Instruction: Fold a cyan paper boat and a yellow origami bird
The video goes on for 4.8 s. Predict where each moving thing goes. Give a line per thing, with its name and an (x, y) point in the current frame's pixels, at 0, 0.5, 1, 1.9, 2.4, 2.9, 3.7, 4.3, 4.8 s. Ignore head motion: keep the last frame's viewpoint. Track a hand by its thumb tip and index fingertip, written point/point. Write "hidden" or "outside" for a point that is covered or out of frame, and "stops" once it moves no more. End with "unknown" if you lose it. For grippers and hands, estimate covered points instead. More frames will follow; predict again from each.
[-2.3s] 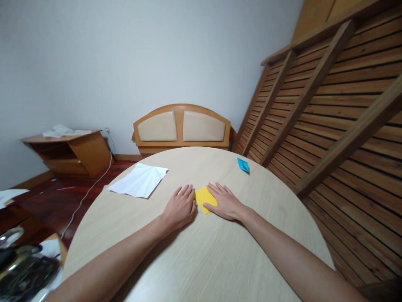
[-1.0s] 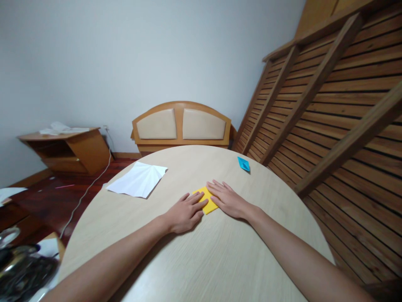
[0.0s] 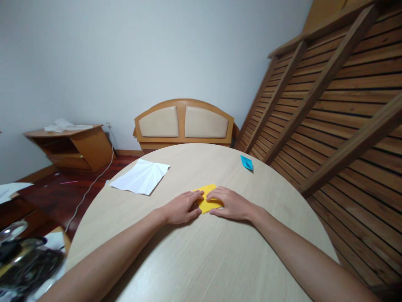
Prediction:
left hand: (201, 212)/(206, 198) (201, 212)/(206, 199) (202, 212)/(207, 196) (202, 199)/(203, 197) (197, 199)/(201, 195) (202, 205)/(203, 204) (204, 203)/(204, 196) (211, 214)/(205, 195) (201, 195)/(203, 193)
right hand: (210, 213)/(206, 202) (211, 210)/(209, 207) (211, 204)/(209, 206) (214, 200)/(208, 196) (221, 201)/(209, 202) (223, 200)/(214, 204) (221, 208)/(210, 214) (219, 207)/(209, 210) (216, 208)/(205, 210)

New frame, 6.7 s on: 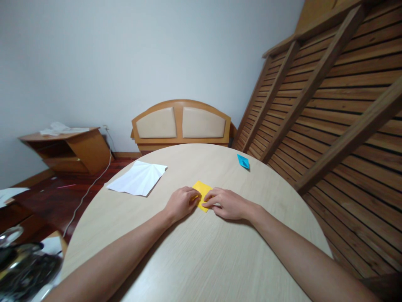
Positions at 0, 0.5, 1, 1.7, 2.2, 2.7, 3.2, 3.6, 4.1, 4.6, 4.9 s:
yellow origami paper: (203, 195) (204, 197) (205, 198) (205, 198) (207, 199) (208, 202) stops
left hand: (198, 198)/(201, 198) (203, 208)/(204, 200) (201, 207)/(203, 201) (202, 209)/(206, 203) (204, 215)/(208, 204) (204, 217)/(210, 200) (202, 214)/(211, 205) stops
right hand: (212, 207)/(201, 209) (218, 194)/(211, 190) (217, 199)/(211, 192) (216, 195)/(210, 196) (214, 197)/(208, 198) (212, 199)/(206, 190) (210, 202)/(206, 189) (207, 212)/(202, 189) (207, 210)/(206, 183) (217, 192)/(214, 176) (212, 192)/(212, 176)

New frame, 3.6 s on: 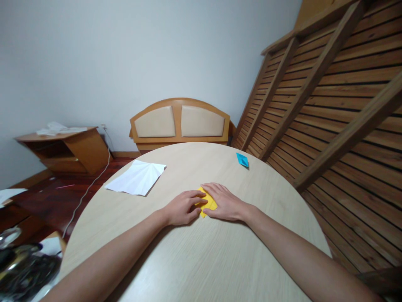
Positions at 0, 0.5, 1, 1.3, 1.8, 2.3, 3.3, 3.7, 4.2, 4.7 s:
left hand: (201, 210)/(209, 204) (200, 210)/(209, 204) (199, 211)/(208, 204) (200, 211)/(208, 205) (199, 211)/(208, 205) (199, 211)/(209, 205) (198, 212)/(208, 205) (200, 212)/(209, 206) (202, 213)/(209, 197) (203, 212)/(207, 193)
right hand: (204, 211)/(200, 188) (205, 209)/(204, 182) (215, 191)/(212, 174) (210, 190)/(210, 174) (210, 192)/(212, 178) (210, 201)/(210, 182) (217, 193)/(214, 174) (212, 192)/(208, 189) (207, 194)/(204, 193) (207, 197)/(207, 194)

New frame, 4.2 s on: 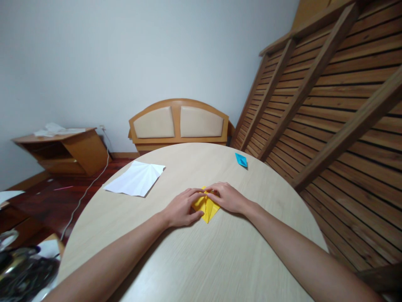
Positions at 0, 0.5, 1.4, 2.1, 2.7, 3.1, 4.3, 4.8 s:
left hand: (202, 213)/(208, 197) (203, 212)/(207, 193) (199, 200)/(201, 191) (200, 200)/(201, 199) (196, 204)/(199, 199) (196, 201)/(198, 200) (194, 193)/(192, 192) (197, 191)/(197, 193)
right hand: (207, 194)/(204, 193) (207, 197)/(206, 195) (214, 202)/(209, 199) (213, 204)/(209, 204) (214, 198)/(212, 199) (215, 196)/(212, 196) (209, 188)/(209, 190) (209, 189)/(211, 190)

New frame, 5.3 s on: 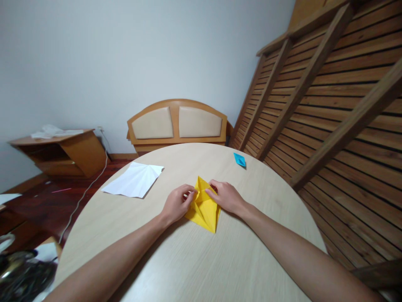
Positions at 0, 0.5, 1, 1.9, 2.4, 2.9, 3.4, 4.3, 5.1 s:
yellow origami paper: (203, 206) (203, 209) (204, 213) (204, 218) (206, 223) (205, 226) (205, 232) (202, 235) (203, 235)
left hand: (194, 192)/(198, 194) (194, 192)/(193, 189) (193, 189)/(194, 191) (195, 189)/(195, 194) (197, 190)/(197, 194) (198, 192)/(198, 195) (200, 193)/(199, 197) stops
right hand: (207, 190)/(208, 191) (206, 190)/(205, 192) (205, 192)/(204, 193) (202, 195)/(198, 195) (201, 196)/(202, 199) (202, 198)/(201, 199) (200, 192)/(198, 193) stops

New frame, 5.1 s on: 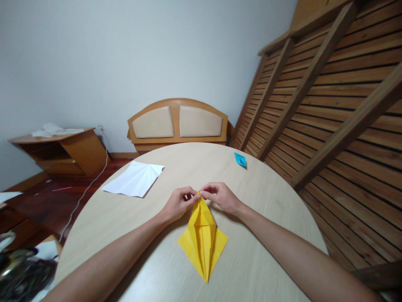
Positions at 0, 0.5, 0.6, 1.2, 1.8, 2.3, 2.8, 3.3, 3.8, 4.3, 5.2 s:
yellow origami paper: (203, 236) (204, 237) (204, 237) (204, 239) (203, 235) (209, 220) (203, 212) (203, 199) (202, 191) (203, 190) (205, 193)
left hand: (202, 196)/(200, 200) (202, 197)/(200, 202) (202, 197)/(200, 203) (202, 197)/(201, 203) (199, 194)/(199, 198) (192, 190)/(191, 193) (184, 186)/(182, 184) (198, 201)/(203, 200) (196, 198)/(200, 195) (199, 201)/(203, 192) (198, 201)/(200, 196)
right hand: (199, 194)/(198, 195) (198, 194)/(198, 196) (198, 194)/(198, 196) (200, 195)/(198, 196) (201, 197)/(199, 195) (203, 199)/(203, 196) (199, 214)/(195, 211) (203, 201)/(198, 198) (202, 211)/(197, 193) (202, 215)/(198, 194) (216, 207)/(209, 208)

